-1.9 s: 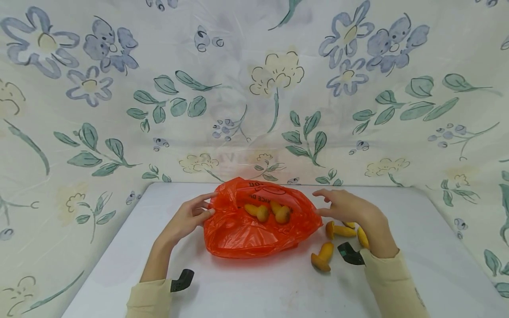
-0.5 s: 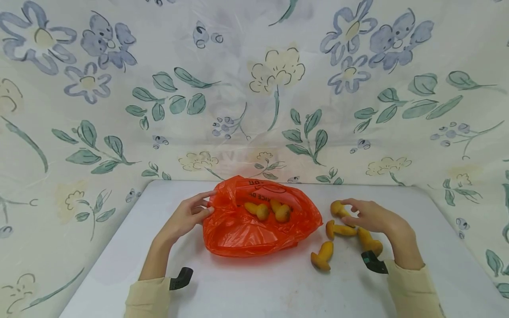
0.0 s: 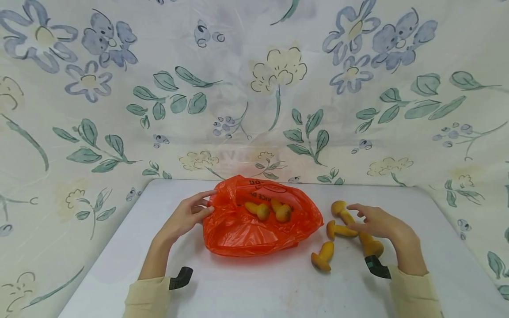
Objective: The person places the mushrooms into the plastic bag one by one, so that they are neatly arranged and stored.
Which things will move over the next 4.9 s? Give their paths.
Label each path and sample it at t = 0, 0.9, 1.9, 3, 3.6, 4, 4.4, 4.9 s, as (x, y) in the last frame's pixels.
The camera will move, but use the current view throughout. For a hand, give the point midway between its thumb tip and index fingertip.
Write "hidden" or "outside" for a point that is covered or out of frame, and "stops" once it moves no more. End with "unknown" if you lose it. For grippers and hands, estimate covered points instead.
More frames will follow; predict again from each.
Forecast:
yellow mushroom with brown cap: (371, 245) (371, 245) (371, 245) (373, 233) (370, 222) (368, 216) (367, 213) (364, 209)
right hand: (333, 219) (344, 229) (347, 234) (351, 231) (350, 223) (348, 218) (345, 214) (342, 210)

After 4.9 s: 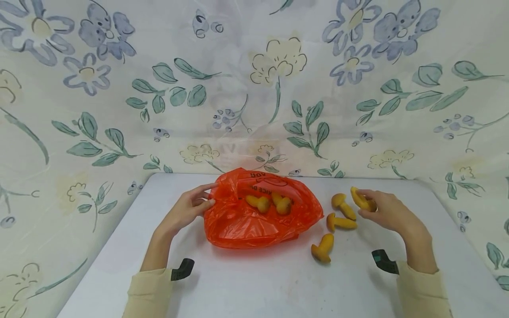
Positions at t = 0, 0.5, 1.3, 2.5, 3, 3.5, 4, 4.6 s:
yellow mushroom with brown cap: (363, 201) (355, 199) (337, 196) (307, 190) (290, 193) (275, 196) (260, 202) (252, 205)
right hand: (342, 203) (334, 202) (318, 199) (289, 194) (273, 196) (258, 199) (246, 206) (237, 209)

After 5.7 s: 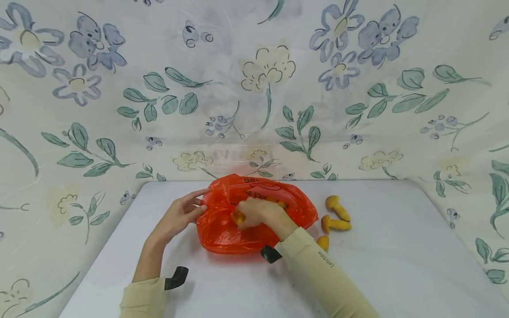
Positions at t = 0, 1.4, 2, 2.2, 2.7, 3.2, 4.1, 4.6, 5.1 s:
right hand: (224, 224) (229, 223) (239, 212) (246, 207) (268, 195) (296, 192) (317, 205) stops

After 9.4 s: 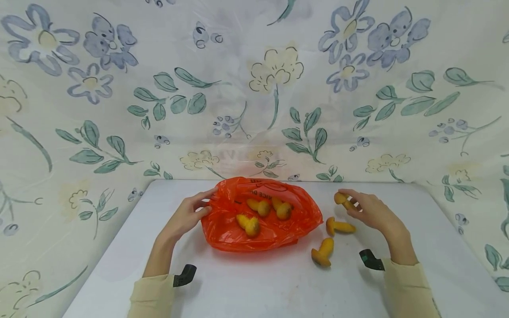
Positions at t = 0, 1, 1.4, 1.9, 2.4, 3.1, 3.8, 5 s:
yellow mushroom with brown cap: (344, 201) (341, 200) (337, 199) (329, 198) (319, 193) (295, 192) (278, 201) (270, 213)
right hand: (328, 202) (325, 201) (321, 202) (313, 201) (303, 195) (277, 196) (262, 203) (255, 216)

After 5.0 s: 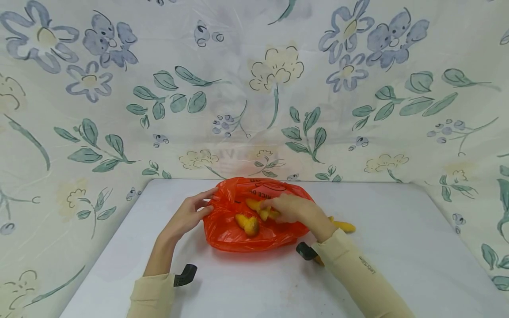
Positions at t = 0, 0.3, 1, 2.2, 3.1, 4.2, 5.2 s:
yellow mushroom with brown cap: (270, 213) (269, 215) (270, 220) (276, 221) stops
right hand: (254, 216) (255, 218) (255, 219) (267, 208) (290, 204) (318, 212) (319, 218)

